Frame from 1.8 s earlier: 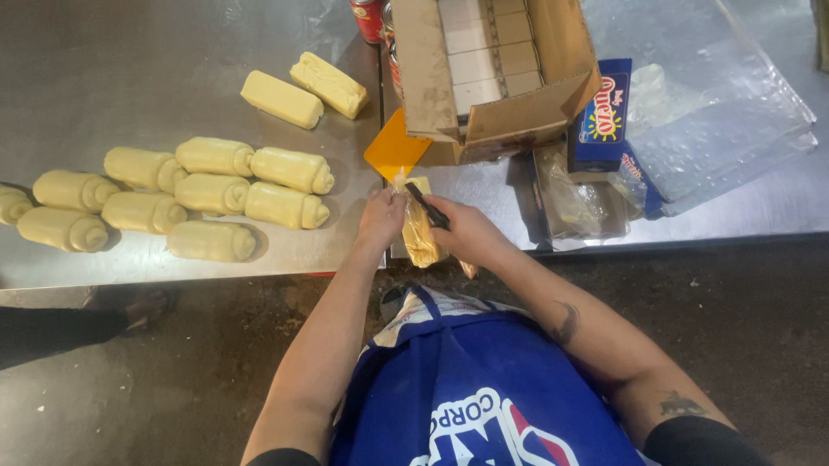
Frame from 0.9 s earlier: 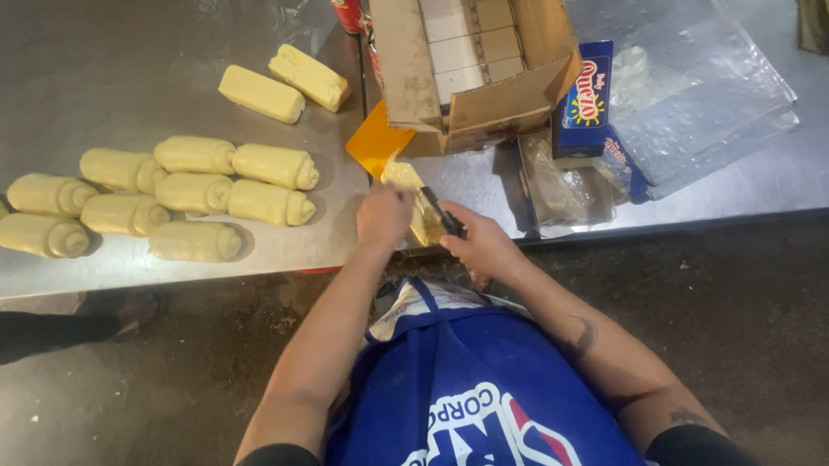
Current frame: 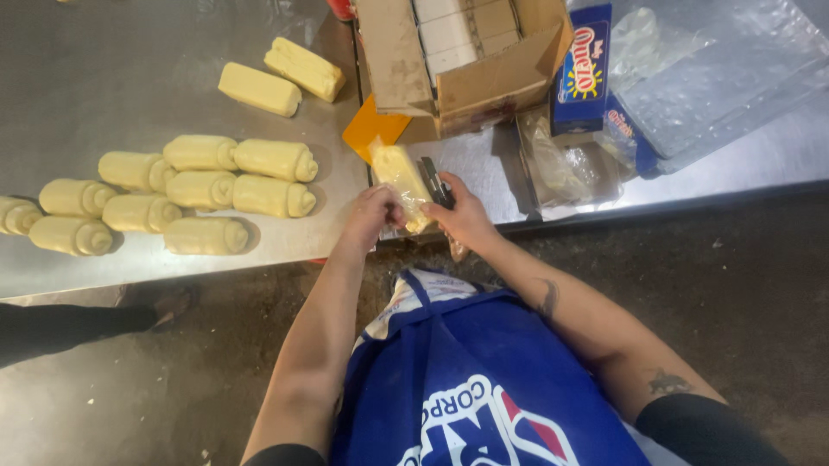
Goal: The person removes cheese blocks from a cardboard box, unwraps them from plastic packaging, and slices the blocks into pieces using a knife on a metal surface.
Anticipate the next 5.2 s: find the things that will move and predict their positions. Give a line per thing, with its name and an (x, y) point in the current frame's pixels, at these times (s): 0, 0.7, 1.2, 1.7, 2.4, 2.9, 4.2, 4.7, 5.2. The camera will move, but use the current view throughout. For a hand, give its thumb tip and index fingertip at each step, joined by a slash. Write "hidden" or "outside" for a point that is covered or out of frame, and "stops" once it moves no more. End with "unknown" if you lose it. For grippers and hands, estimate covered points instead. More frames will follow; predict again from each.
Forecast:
yellow cheese block: (402, 186) (394, 192) (394, 189) (402, 183) (405, 179) (411, 176) (414, 193) (421, 206) (431, 195)
knife with brown handle: (442, 197) (433, 206) (440, 219) (444, 231) (460, 225) (471, 239) (427, 204) (435, 196) (449, 189)
clear plastic wrapper: (402, 193) (396, 197) (394, 197) (399, 190) (403, 189) (405, 184) (417, 187) (421, 202) (433, 192)
left hand: (392, 194)/(397, 202) (393, 206)/(392, 215) (385, 202)/(385, 209) (390, 190)/(387, 195) (404, 208)/(400, 213) (391, 202)/(383, 210) (399, 185)/(397, 186) (410, 185)/(408, 185) (429, 195)/(426, 184)
right hand: (423, 210)/(439, 175) (423, 221)/(420, 191) (429, 238)/(414, 214) (438, 253)/(422, 226) (447, 246)/(436, 217) (469, 261)/(454, 229) (452, 216)/(424, 202) (471, 213)/(452, 191) (479, 210)/(464, 183)

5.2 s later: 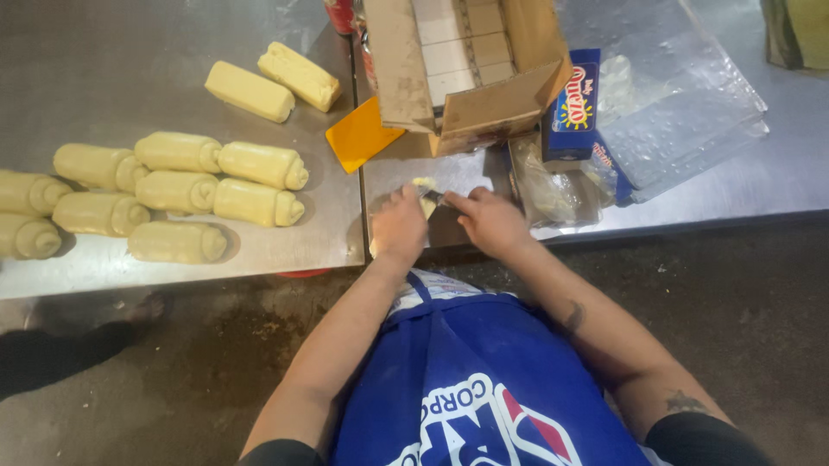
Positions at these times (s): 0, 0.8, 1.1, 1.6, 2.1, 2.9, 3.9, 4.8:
yellow cheese block: (412, 205) (385, 204) (395, 223) (418, 218) (425, 222) (413, 187) (401, 166) (412, 177)
knife with brown handle: (442, 198) (473, 190) (471, 188) (468, 194) stops
clear plastic wrapper: (414, 202) (385, 197) (390, 206) (400, 210) (406, 208) (376, 199) (369, 180) (360, 178)
left hand: (410, 204)/(407, 193) (363, 185)/(358, 193) (359, 186)/(360, 200) (403, 207)/(392, 207) (400, 201)/(399, 185) (336, 194)/(344, 198) (375, 212)/(376, 204) (361, 200)/(369, 195)
right hand: (460, 221)/(447, 195) (477, 209)/(475, 182) (430, 197)/(434, 166) (408, 212)/(424, 168) (411, 223)/(434, 174) (414, 164)/(421, 129) (396, 175)/(392, 152) (425, 175)/(400, 168)

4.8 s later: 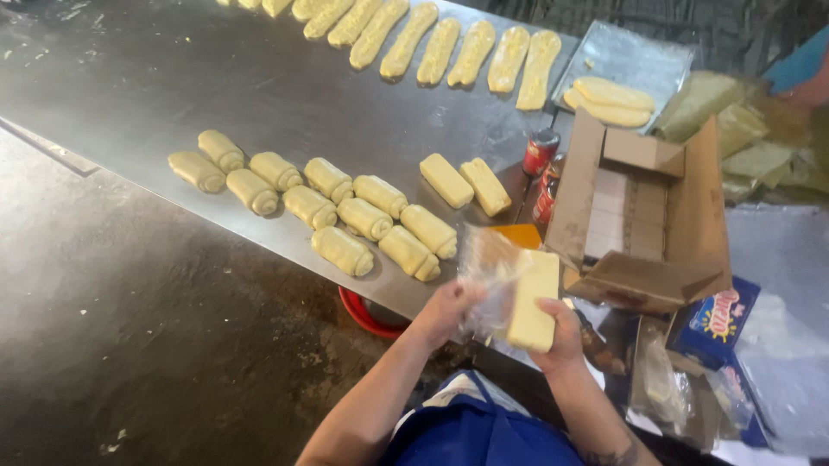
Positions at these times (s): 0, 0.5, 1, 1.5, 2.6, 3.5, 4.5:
yellow cheese block: (534, 300) (511, 319) (528, 349) (477, 234) (459, 203) stops
clear plastic wrapper: (488, 278) (491, 269) (401, 167) (364, 305) (548, 339) hidden hidden
left hand: (482, 295)/(486, 294) (480, 294)/(488, 275) (379, 185)/(375, 173) (348, 316)/(354, 298) (511, 347)/(510, 340) (644, 254)/(651, 251) (679, 285)/(685, 253)
right hand: (545, 304)/(524, 288) (521, 308)/(503, 308) (532, 343)/(509, 320) (473, 238)/(489, 199) (586, 383)/(601, 345) (674, 331)/(707, 300) (678, 391)/(689, 375)

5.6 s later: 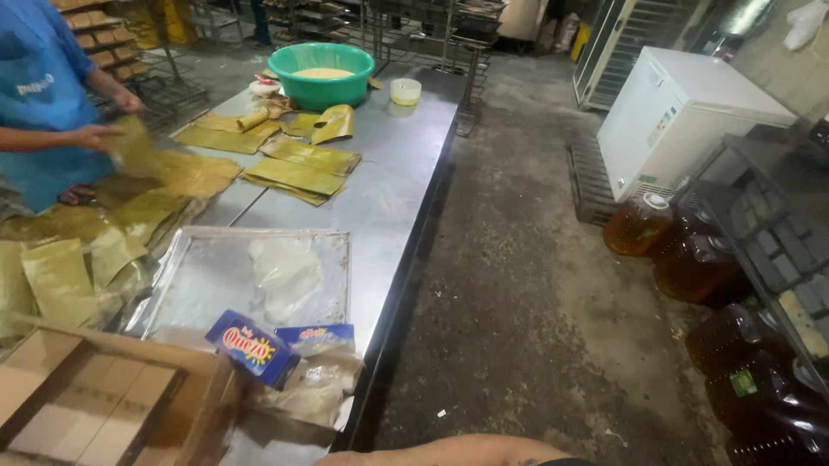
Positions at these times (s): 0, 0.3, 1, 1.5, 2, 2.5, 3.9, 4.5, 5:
left hand: (232, 424)/(195, 381) (209, 425)/(158, 390) outside outside outside outside outside outside outside

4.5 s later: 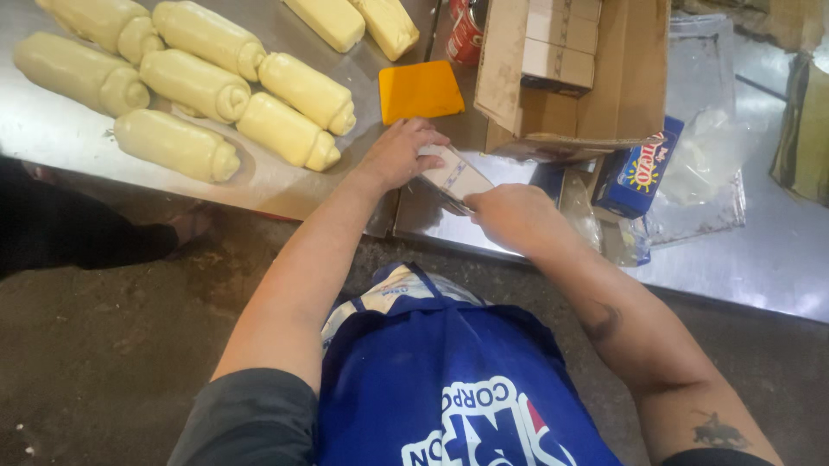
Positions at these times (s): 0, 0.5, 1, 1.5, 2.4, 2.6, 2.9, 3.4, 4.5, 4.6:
knife with brown handle: (460, 207) (572, 215) (565, 192) stops
blue and beige cheese carton: (451, 175) (452, 187) (467, 198) (469, 195) (467, 209) (466, 211) (472, 240) (464, 249) (649, 212) (656, 230)
yellow cheese block: hidden hidden hidden hidden hidden hidden hidden hidden (427, 208) (454, 209)
left hand: (438, 166)/(444, 142) (442, 196)/(443, 157) (457, 214)/(465, 186) (455, 210)/(465, 179) (461, 211)/(463, 189) (460, 216)/(466, 195) (463, 239)/(483, 219) (448, 252)/(474, 227) (426, 196)/(432, 194) (459, 211)/(450, 182)
right hand: (473, 219)/(471, 208) (540, 248)/(544, 216) (500, 230)/(514, 195) (497, 226)/(512, 192) (476, 191)/(488, 161) (477, 195)/(497, 160) (489, 180)/(481, 174) (456, 193)/(461, 184) (631, 232)/(649, 230) (565, 231)/(562, 217)

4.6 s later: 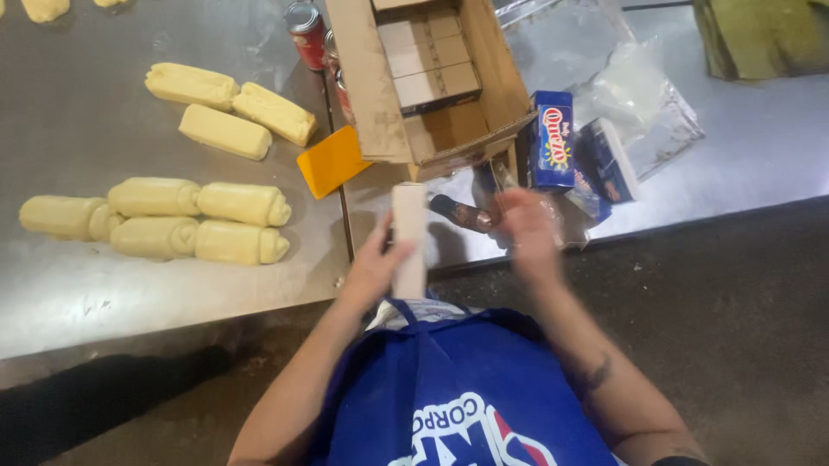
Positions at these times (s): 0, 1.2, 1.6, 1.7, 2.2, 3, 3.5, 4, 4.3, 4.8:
knife with brown handle: (466, 216) (466, 216) (427, 201) (429, 201) (471, 247) (460, 245) (464, 244) (476, 247) (474, 245) (453, 222)
yellow cheese block: (409, 241) (452, 246) (382, 231) (384, 232) (382, 229) (393, 220) (385, 224) (396, 220) stops
left hand: (409, 244)/(399, 217) (435, 234)/(424, 211) (349, 237)/(342, 207) (356, 237)/(352, 208) (367, 238)/(361, 214) (408, 211)/(389, 205) (372, 203)/(368, 208) (396, 214)/(388, 208) (402, 210)/(388, 204) (387, 191)/(381, 197)
right hand: (519, 215)/(515, 201) (449, 282)/(460, 224) (448, 224)/(443, 191) (452, 225)/(444, 194) (473, 265)/(469, 241) (449, 265)/(446, 245) (447, 266)/(441, 245) (460, 268)/(458, 243) (454, 267)/(454, 234) (428, 242)/(428, 207)

